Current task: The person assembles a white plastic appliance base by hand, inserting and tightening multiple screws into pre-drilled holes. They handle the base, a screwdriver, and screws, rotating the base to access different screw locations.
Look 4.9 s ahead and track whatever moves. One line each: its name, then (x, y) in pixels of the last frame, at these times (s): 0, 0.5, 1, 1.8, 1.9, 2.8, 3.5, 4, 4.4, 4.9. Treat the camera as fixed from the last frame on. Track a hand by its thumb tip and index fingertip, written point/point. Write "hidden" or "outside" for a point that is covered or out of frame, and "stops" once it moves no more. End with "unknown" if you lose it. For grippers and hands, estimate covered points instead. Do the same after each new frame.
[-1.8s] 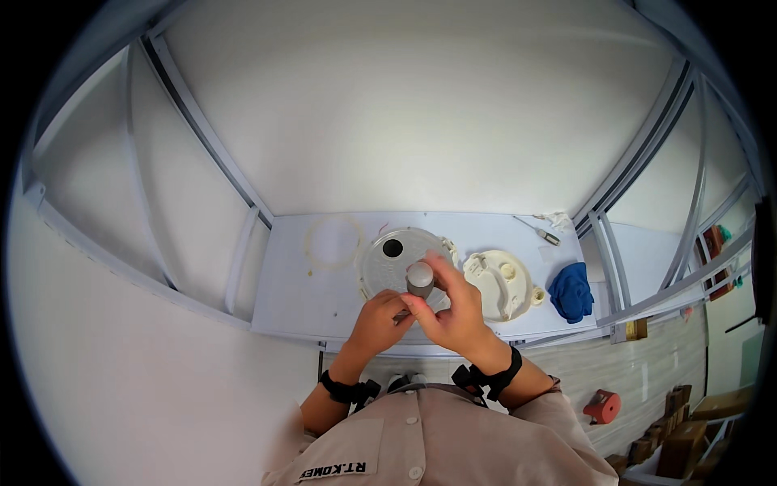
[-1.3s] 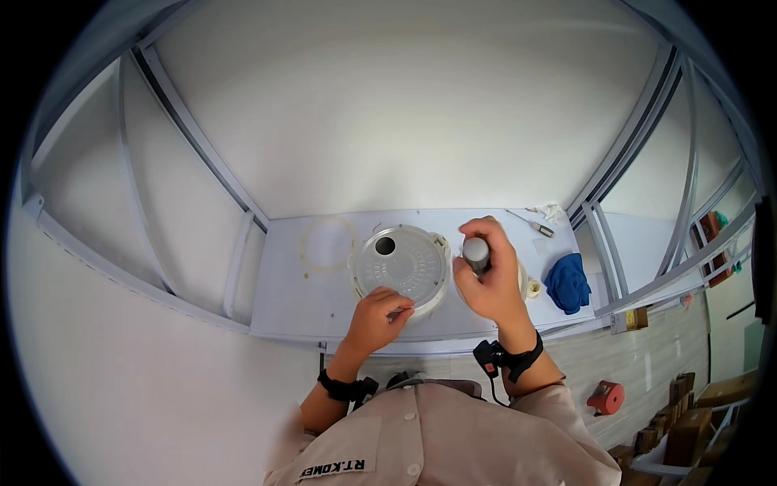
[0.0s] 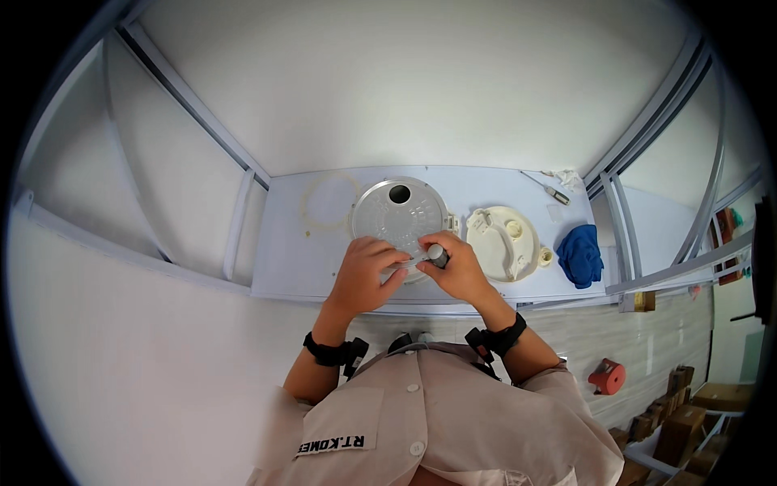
large grey-handled screwdriver: (431, 255) (463, 242) (478, 232) (460, 238) (464, 238) (481, 223) (478, 221) (476, 219) (473, 215) (479, 211)
left hand: (400, 267)/(404, 262) (406, 260)/(410, 258) (402, 255)/(402, 253) (408, 248)/(405, 243) (409, 249)/(406, 245) (413, 252)/(412, 243) (410, 253)/(414, 242) (404, 247)/(407, 237) (397, 243)/(401, 232) (399, 251)/(403, 235)
right hand: (421, 266)/(422, 243) (447, 247)/(448, 226) (457, 232)/(458, 216) (456, 255)/(477, 193) (462, 258)/(491, 191) (484, 234)/(518, 178) (478, 231)/(514, 173) (477, 226)/(514, 171) (487, 218)/(521, 157) (490, 212)/(525, 158)

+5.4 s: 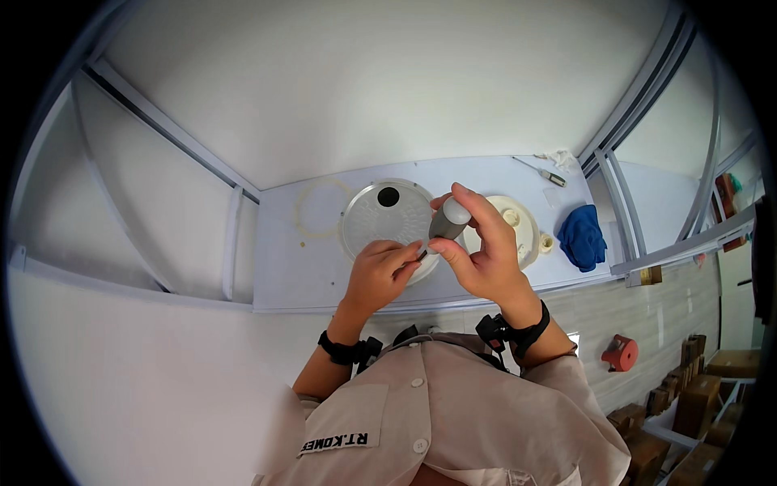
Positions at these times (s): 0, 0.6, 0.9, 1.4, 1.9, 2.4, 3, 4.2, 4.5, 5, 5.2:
large grey-handled screwdriver: (442, 230) (434, 238) (423, 235) (424, 233) (425, 236) (420, 239) (424, 239) (437, 232) (426, 237) (416, 239) (430, 231)
left hand: (418, 264)/(421, 245) (417, 267)/(418, 249) (419, 266)/(413, 256) stops
right hand: (429, 248)/(448, 183) (419, 254)/(428, 206) (416, 251)/(413, 203) (413, 251)/(413, 206) (409, 261)/(407, 202) (410, 262)/(406, 205) (416, 249)/(403, 214) (419, 245)/(420, 201) (413, 252)/(407, 203) (399, 264)/(396, 217) (406, 242)/(413, 201)

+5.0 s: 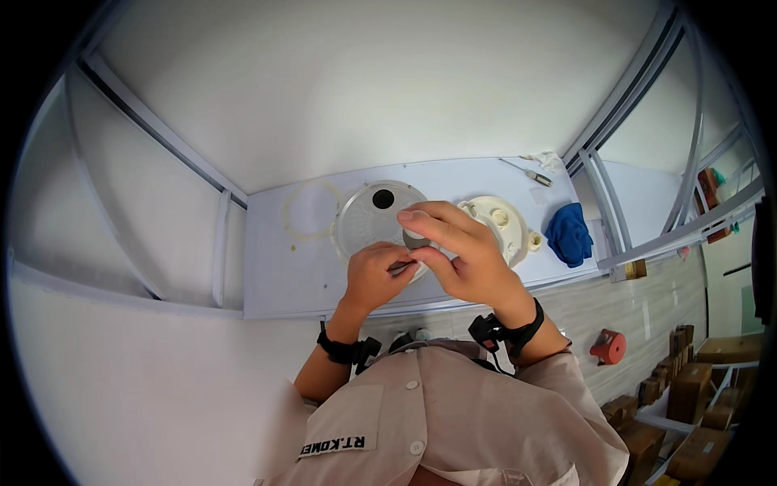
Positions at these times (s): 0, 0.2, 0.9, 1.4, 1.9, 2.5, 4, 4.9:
large grey-handled screwdriver: (415, 237) (428, 229) (419, 227) (424, 229) (416, 227) (491, 259) (544, 251) (498, 241)
round white plastic lid: (498, 228) (498, 228) (498, 228) (498, 228) (498, 228) (498, 228) (489, 236) (495, 275)
curved white plastic handle: (493, 227) (493, 227) (493, 227) (493, 227) (493, 227) (493, 227) (493, 227) (491, 274)
left hand: (414, 263)/(411, 256) (414, 263)/(411, 256) (415, 264)/(410, 255) (414, 264)/(412, 257) (416, 260)/(411, 257) (441, 269)/(439, 260) (450, 262)/(438, 243) (442, 306)/(431, 280)
right hand: (403, 261)/(402, 214) (408, 239)/(419, 198) (409, 246)/(407, 197) (409, 240)/(420, 201) (392, 237)/(410, 188) (494, 270)/(542, 235) (547, 265)/(547, 260) (498, 264)/(506, 246)

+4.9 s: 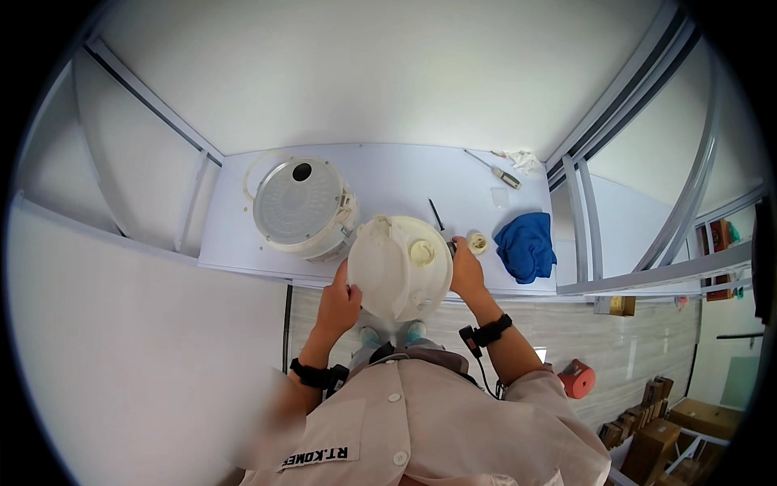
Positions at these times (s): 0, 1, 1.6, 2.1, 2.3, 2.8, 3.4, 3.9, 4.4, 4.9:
large grey-handled screwdriver: (446, 237) (442, 214) stops
round white plastic lid: (399, 267) (413, 264) (446, 254) (436, 243) (443, 254) (416, 301) (348, 343) (347, 365) (341, 385) (343, 388)
curved white plastic handle: (401, 266) (415, 263) (458, 254) (514, 244) (508, 259) (488, 274) (406, 354) (363, 379) (366, 374) (376, 361)
left hand: (354, 287)/(350, 259) (365, 279)/(361, 252) (395, 268)/(392, 237) (389, 269)/(382, 242) (391, 277)/(386, 248) (383, 336)/(382, 314) (341, 362)/(341, 336) (339, 380)/(339, 347) (346, 383)/(349, 362) (353, 399)/(356, 368)
right hand: (436, 260)/(453, 243) (466, 242)/(479, 229) (457, 261)/(464, 236) (501, 258)/(508, 238) (492, 265)/(496, 248) (467, 294)/(475, 262) (400, 376)/(416, 343) (363, 395)/(376, 362) (360, 390)/(380, 356) (369, 377)/(387, 340)

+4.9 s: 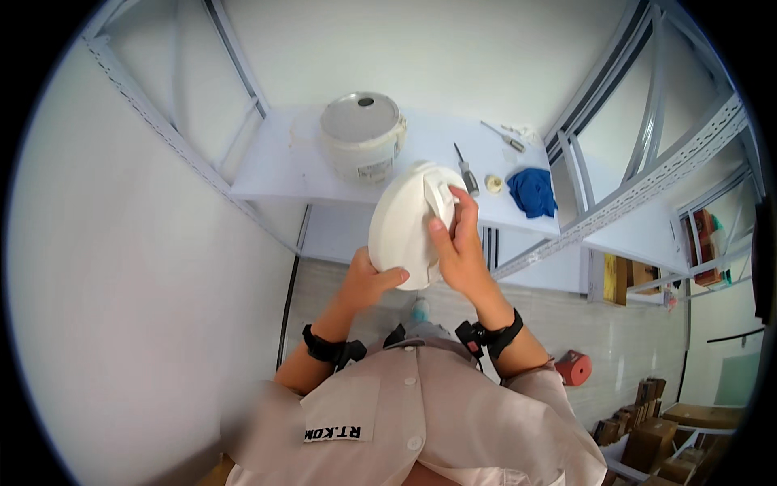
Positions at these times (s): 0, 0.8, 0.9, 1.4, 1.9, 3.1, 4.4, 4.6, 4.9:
round white plastic lid: (413, 226) (419, 236) (421, 259) (426, 270) (437, 276) (450, 293) (440, 229) (439, 235) (446, 220)
curved white plastic handle: (439, 211) (449, 237) (443, 247) (422, 278) (437, 300) (451, 305) hidden hidden hidden
left hand: (405, 275)/(407, 246) (410, 292)/(407, 235) (411, 305)/(417, 251) (413, 258)/(399, 231) (436, 283)/(425, 258) (448, 283)/(434, 270) (410, 274)/(421, 237) (403, 274)/(413, 239) (408, 256)/(420, 228)
right hand: (435, 221)/(450, 190) (429, 240)/(468, 194) (417, 270)/(431, 217) (449, 249)/(460, 250) (443, 289)/(450, 254) (463, 282)/(469, 263) (473, 270)/(477, 264) (494, 241)/(496, 240) (502, 208)/(504, 208)

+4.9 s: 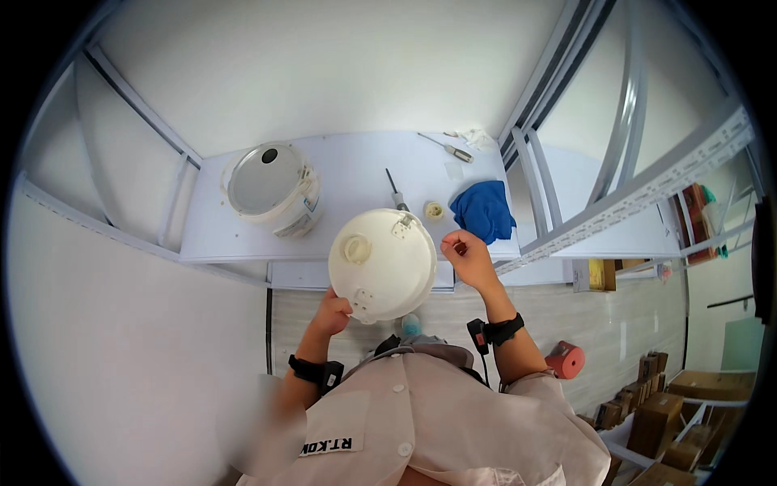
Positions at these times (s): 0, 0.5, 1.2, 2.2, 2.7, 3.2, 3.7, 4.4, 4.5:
round white plastic lid: (382, 265) (384, 265) (387, 265) (409, 231) (412, 234) (410, 233) (408, 237) stops
left hand: (345, 312)/(356, 279) (343, 309)/(359, 277) (345, 298)/(359, 271) (372, 257)/(384, 228) (371, 257)/(386, 227) (371, 254)/(384, 225) (369, 257)/(384, 229) stops
right hand: (442, 247)/(444, 245) (442, 223)/(446, 206) (438, 214)/(440, 209) (409, 219)/(408, 216) (406, 222)/(406, 215) (408, 212)/(411, 205) (413, 200)/(416, 198) (408, 204)/(413, 194) (406, 207)/(410, 192)

